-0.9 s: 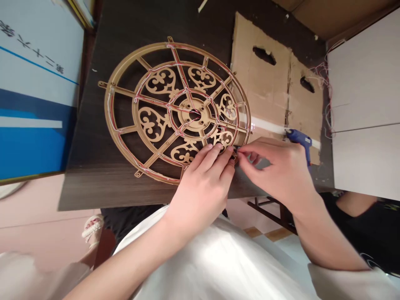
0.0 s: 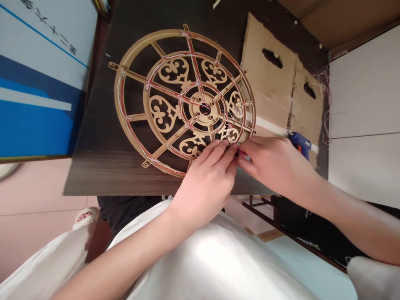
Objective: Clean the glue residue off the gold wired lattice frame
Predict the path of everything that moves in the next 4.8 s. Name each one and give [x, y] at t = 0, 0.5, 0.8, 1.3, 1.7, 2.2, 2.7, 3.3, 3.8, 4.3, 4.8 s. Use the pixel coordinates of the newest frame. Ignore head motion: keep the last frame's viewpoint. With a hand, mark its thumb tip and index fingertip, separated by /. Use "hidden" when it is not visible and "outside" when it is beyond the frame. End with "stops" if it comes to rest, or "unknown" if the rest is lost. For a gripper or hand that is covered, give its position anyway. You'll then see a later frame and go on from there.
right hand: [245, 152]/[246, 163] [249, 147]/[252, 160] [245, 150]/[243, 158] [247, 149]/[245, 160] [247, 151]/[247, 159] [247, 149]/[252, 161] [247, 150]/[250, 161] [246, 151]/[246, 162] [245, 150]/[245, 161] [246, 149]/[247, 161] [251, 148]/[250, 156]

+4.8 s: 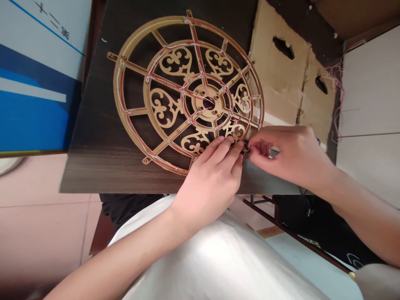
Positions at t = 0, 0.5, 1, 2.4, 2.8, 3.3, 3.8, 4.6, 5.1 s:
thin pointed wooden stick: [265, 148] [259, 153] [265, 155] [262, 150] [254, 154] [257, 154] [262, 153] [262, 153] [256, 155]
right hand: [257, 145]/[256, 154] [253, 154]/[246, 156] [256, 153]/[249, 158] [254, 147]/[255, 159] [249, 147]/[250, 159] [249, 146]/[252, 157] [252, 146]/[251, 154] [253, 145]/[254, 158] [252, 146]/[254, 160]

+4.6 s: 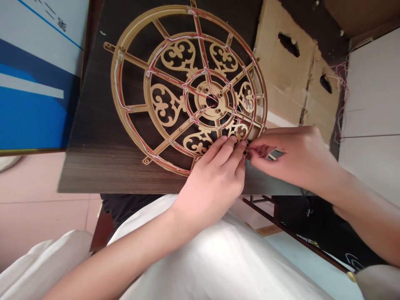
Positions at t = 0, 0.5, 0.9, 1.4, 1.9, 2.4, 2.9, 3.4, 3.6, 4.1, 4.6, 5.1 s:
thin pointed wooden stick: [266, 153] [260, 155] [261, 159] [269, 155] [278, 146] [268, 149] [263, 153] [264, 154] [261, 154] [266, 153] [269, 148] [271, 148]
right hand: [256, 145]/[257, 158] [256, 145]/[258, 160] [256, 147]/[252, 161] [261, 147]/[255, 155] [270, 142]/[267, 149] [255, 147]/[253, 159] [258, 147]/[255, 159] [258, 147]/[255, 157] [256, 147]/[255, 159] [256, 148]/[252, 158] [257, 150]/[253, 156] [259, 148]/[255, 156]

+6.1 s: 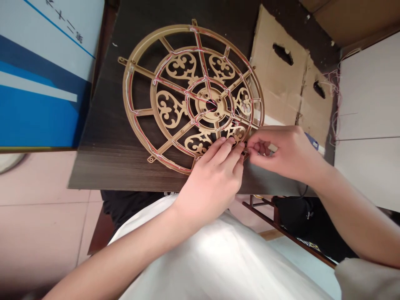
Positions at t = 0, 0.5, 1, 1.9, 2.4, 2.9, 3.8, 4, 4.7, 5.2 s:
thin pointed wooden stick: [266, 148] [264, 154] [261, 154] [269, 157] [265, 158] [261, 156] [255, 153] [259, 153] [271, 156] [280, 158]
left hand: [237, 170]/[243, 154] [238, 168]/[245, 153] [238, 169]/[244, 153] [238, 168]/[243, 154] [239, 168]/[245, 155] [239, 170]/[243, 155] [238, 169]/[243, 153] [238, 168]/[243, 156] [244, 167]/[250, 160] [244, 167]/[250, 160]
right hand: [257, 151]/[253, 156] [254, 150]/[253, 155] [254, 150]/[253, 158] [273, 146]/[265, 149] [258, 155]/[248, 155] [256, 158]/[247, 162] [252, 148]/[262, 160] [249, 149]/[257, 157] [258, 148]/[259, 152] [296, 161]/[299, 172]

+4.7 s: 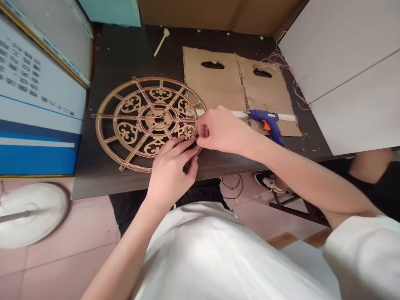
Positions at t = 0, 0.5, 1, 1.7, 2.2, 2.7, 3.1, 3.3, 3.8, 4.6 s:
thin pointed wooden stick: [220, 140] [227, 138] [226, 140] [229, 139] stops
left hand: [193, 155]/[200, 149] [192, 155]/[199, 148] [192, 136]/[196, 140] [195, 135]/[192, 146] [201, 138]/[192, 145] [187, 120]/[188, 125] [170, 142]/[171, 154] [169, 148]/[181, 148] [176, 150]/[188, 148] [188, 153]/[194, 152]
right hand: [204, 137]/[204, 140] [224, 135]/[228, 142] [226, 133]/[229, 147] [308, 154]/[299, 157] [272, 141]/[269, 153] [267, 139]/[264, 146] [262, 139]/[261, 144] [257, 140]/[261, 154] [254, 139]/[259, 155] [257, 137]/[261, 152]

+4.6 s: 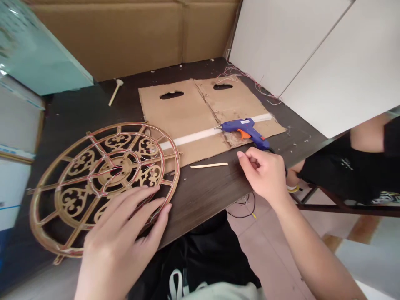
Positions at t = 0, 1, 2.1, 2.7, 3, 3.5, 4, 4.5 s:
thin pointed wooden stick: [209, 165] [209, 165] [207, 167] [205, 169] [197, 170] hidden hidden hidden
left hand: [160, 207]/[165, 205] [162, 209]/[168, 208] [163, 210]/[167, 208] [163, 212]/[164, 209] [163, 211]/[164, 208] [162, 213]/[164, 208] [160, 225]/[161, 223] [155, 218]/[157, 224]
right hand: [240, 155]/[252, 170] [239, 155]/[252, 169] [196, 169]/[212, 175] [195, 175]/[217, 189] [182, 180]/[182, 187] [175, 183]/[177, 190] unknown

